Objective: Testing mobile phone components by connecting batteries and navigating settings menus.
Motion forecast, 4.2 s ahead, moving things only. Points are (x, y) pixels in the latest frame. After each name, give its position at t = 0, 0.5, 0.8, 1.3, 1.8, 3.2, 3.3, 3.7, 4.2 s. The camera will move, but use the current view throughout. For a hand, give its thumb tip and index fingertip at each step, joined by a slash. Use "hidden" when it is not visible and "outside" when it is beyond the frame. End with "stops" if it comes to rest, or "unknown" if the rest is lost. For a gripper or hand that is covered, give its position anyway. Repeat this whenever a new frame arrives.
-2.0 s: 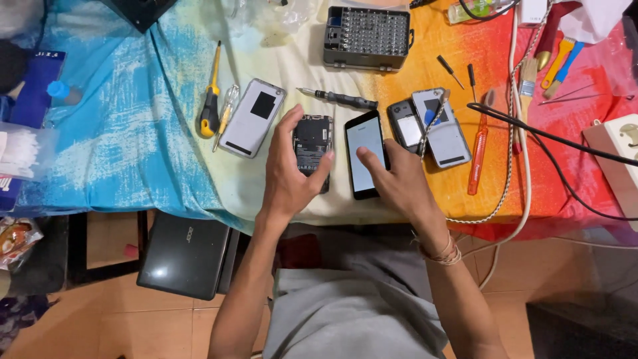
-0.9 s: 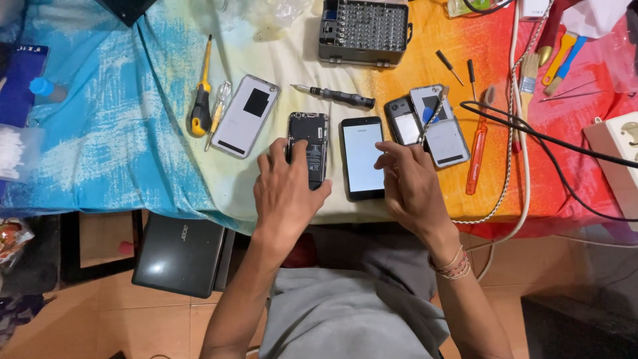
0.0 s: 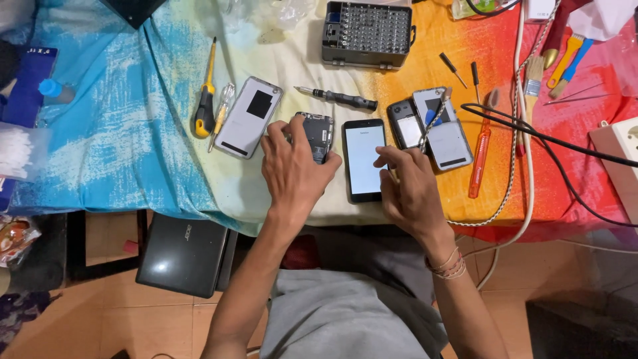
black smartphone with exposed battery and internals: (312, 151) (302, 144) (300, 137) (341, 151) (333, 148) (320, 151) (320, 149) (314, 151) (308, 150)
black smartphone with lit screen: (366, 161) (366, 161) (366, 161) (366, 161) (366, 161) (366, 161) (366, 161) (361, 157) (378, 142)
left hand: (326, 157)/(298, 121) (320, 146)/(293, 122) (284, 127)/(302, 121) (346, 161)/(325, 115) (325, 141)/(317, 117) (310, 139)/(310, 124) (312, 139)/(310, 121) (307, 142)/(303, 126) (297, 142)/(294, 127)
right hand: (387, 171)/(375, 151) (388, 171)/(378, 149) (391, 170)/(381, 149) (351, 180)/(353, 153) (375, 153)/(369, 133) (395, 166)/(383, 151) (387, 168)/(374, 152) (347, 180)/(386, 136) (354, 178)/(394, 128)

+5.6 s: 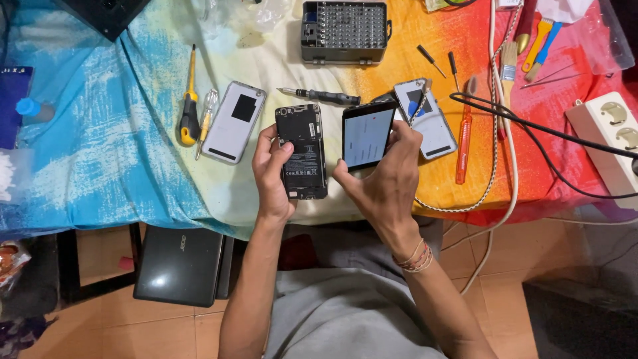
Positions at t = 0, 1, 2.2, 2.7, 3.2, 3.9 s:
black smartphone with lit screen: (367, 137) (357, 159) stops
left hand: (288, 145)/(285, 130) (290, 145)/(287, 130) (296, 149)/(294, 130) (300, 149)/(298, 130) stops
right hand: (345, 161)/(394, 118) (339, 177)/(382, 158) (387, 173)/(370, 162) (381, 173)/(371, 167) (383, 184)/(369, 178) (386, 183)/(372, 167)

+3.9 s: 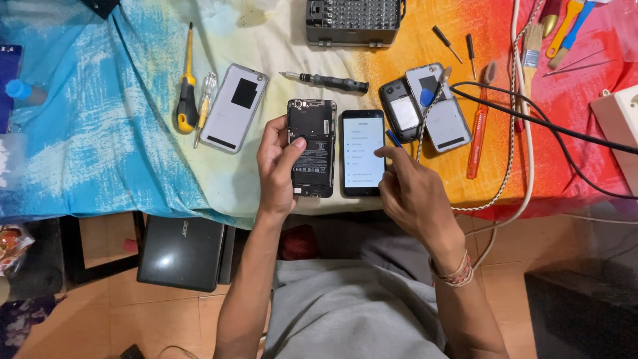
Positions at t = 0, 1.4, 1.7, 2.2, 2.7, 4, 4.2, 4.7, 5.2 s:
left hand: (305, 140)/(303, 119) (308, 139)/(306, 118) (308, 140)/(306, 119) (308, 140)/(304, 119) (308, 141)/(304, 121) (302, 138)/(296, 109) (301, 140)/(293, 108) stops
right hand: (392, 176)/(378, 159) (395, 173)/(375, 157) (393, 175)/(379, 154) (390, 181)/(369, 170) (390, 177)/(369, 167) (389, 173)/(371, 150) (388, 173)/(370, 150) (392, 174)/(373, 148) (394, 165)/(376, 138)

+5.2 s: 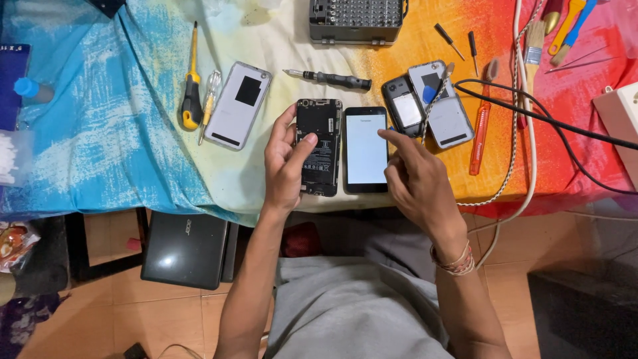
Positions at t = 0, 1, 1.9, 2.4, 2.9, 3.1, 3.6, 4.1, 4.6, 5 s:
right hand: (396, 161)/(379, 134) (392, 156)/(368, 124) (398, 163)/(374, 137) (373, 144)/(349, 118) (376, 144)/(350, 116) (385, 148)/(358, 122) (396, 160)/(367, 140) (397, 164)/(372, 145) (400, 163)/(382, 136) (373, 145)/(348, 120)

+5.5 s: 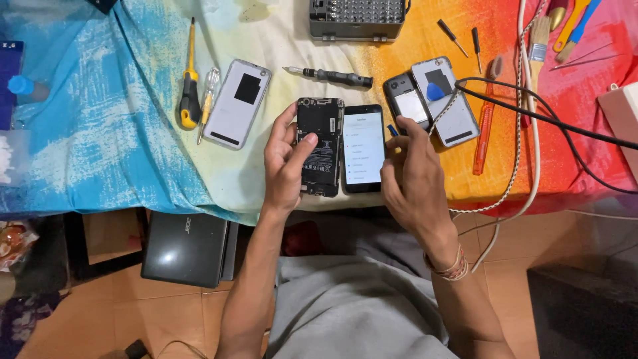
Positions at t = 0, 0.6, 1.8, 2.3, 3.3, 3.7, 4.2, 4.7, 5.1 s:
black smartphone with exposed battery and internals: (319, 146) (297, 139) (304, 142) stops
black smartphone with lit screen: (364, 148) (350, 148) stops
left hand: (311, 136)/(298, 101) (285, 133)/(275, 102) (297, 136)/(284, 102) stops
right hand: (392, 158)/(399, 118) (362, 172)/(352, 146) (365, 165)/(359, 131) (345, 144)/(334, 117) (371, 156)/(355, 138) (368, 161)/(347, 143) (370, 161)/(347, 140) (353, 147)/(333, 121) (394, 155)/(370, 123)

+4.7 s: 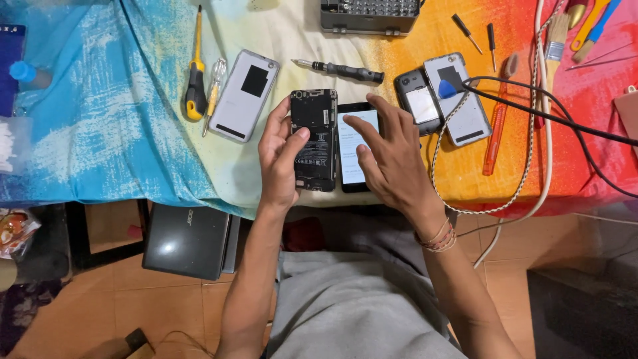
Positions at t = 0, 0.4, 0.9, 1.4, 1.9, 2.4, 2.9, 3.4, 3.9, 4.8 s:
right hand: (364, 145)/(345, 118) (406, 154)/(383, 121) (395, 153)/(374, 138) (388, 151)/(367, 136) (395, 151)/(372, 139) (388, 154)/(368, 138) (400, 160)/(375, 153) (399, 158)/(370, 136) (393, 150)/(378, 122) (385, 194)/(367, 192)

